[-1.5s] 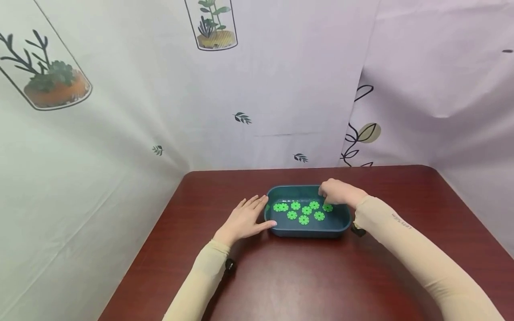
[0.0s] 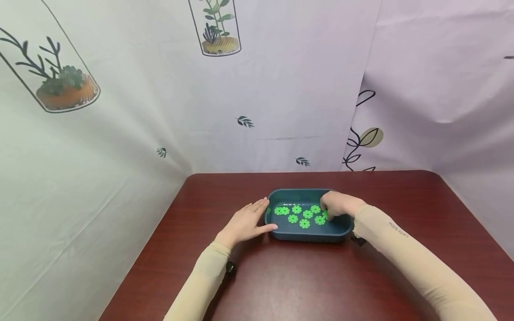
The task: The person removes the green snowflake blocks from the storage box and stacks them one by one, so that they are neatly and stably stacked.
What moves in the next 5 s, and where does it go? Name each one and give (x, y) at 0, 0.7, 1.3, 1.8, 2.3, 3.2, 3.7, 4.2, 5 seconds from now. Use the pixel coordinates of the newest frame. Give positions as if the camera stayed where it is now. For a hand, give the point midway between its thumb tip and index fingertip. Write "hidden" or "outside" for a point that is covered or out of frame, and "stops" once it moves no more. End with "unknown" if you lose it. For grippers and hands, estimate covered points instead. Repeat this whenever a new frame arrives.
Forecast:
green snowflake block: (327, 214) (324, 212) (331, 181) (353, 182) (361, 197) stops
right hand: (323, 219) (321, 212) (332, 180) (357, 180) (364, 195) (365, 196) (362, 188) (344, 172) (312, 193)

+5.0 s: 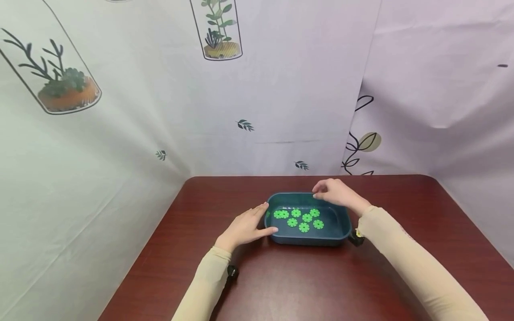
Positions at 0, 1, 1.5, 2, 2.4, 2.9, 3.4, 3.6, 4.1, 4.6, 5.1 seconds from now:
green snowflake block: (318, 224) (317, 224) (317, 224) (317, 225) (317, 226) (313, 221) (322, 193) (329, 184) (347, 177) (359, 183) (362, 194)
right hand: (312, 196) (315, 228) (315, 227) (317, 229) (316, 228) (315, 221) (322, 194) (329, 184) (347, 174) (361, 180) (365, 192)

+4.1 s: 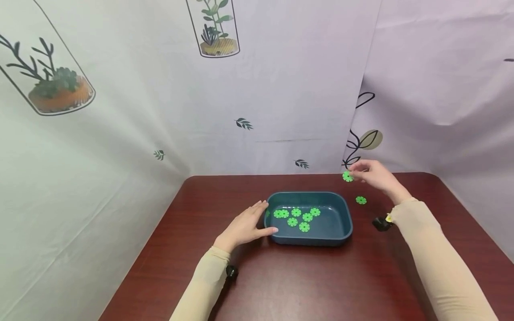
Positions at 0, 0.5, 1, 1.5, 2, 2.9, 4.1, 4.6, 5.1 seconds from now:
green snowflake block: (348, 177) (360, 182) (363, 193) (361, 199) stops
right hand: (347, 173) (362, 179) (367, 191) (365, 196) (364, 198) (363, 198) (335, 174) (309, 183) (307, 195)

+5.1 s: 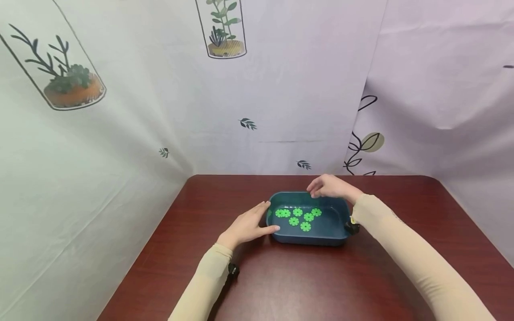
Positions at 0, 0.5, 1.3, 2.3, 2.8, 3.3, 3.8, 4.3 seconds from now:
green snowflake block: (316, 212) (316, 212) (322, 220) (318, 213) (319, 200) (335, 187) (356, 181) (364, 193)
right hand: (309, 195) (308, 206) (320, 224) (317, 213) (318, 199) (336, 185) (359, 179) (366, 191)

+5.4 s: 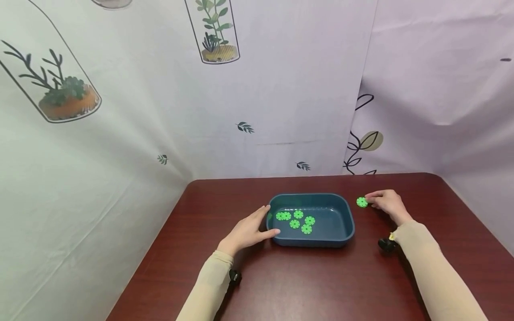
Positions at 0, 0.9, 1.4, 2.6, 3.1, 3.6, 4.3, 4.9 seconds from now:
right hand: (366, 200) (364, 200) (357, 186) (314, 212) (314, 222) (314, 226) (308, 224) (307, 225)

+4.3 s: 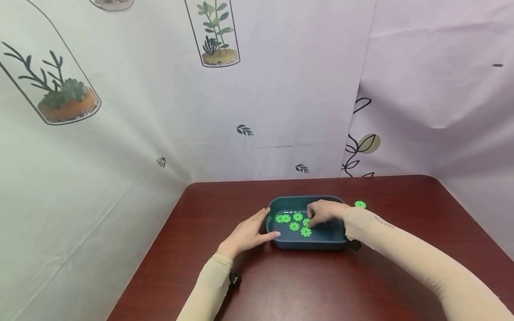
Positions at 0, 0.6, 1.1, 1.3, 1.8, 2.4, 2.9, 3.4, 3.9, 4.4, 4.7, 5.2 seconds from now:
green snowflake block: (307, 223) (308, 225) (308, 219) (310, 213) (321, 193) (348, 182) (362, 196) (359, 203) stops
right hand: (308, 226) (307, 227) (307, 218) (310, 212) (321, 192) (349, 180) (364, 195) (362, 201) (363, 201) (358, 206) stops

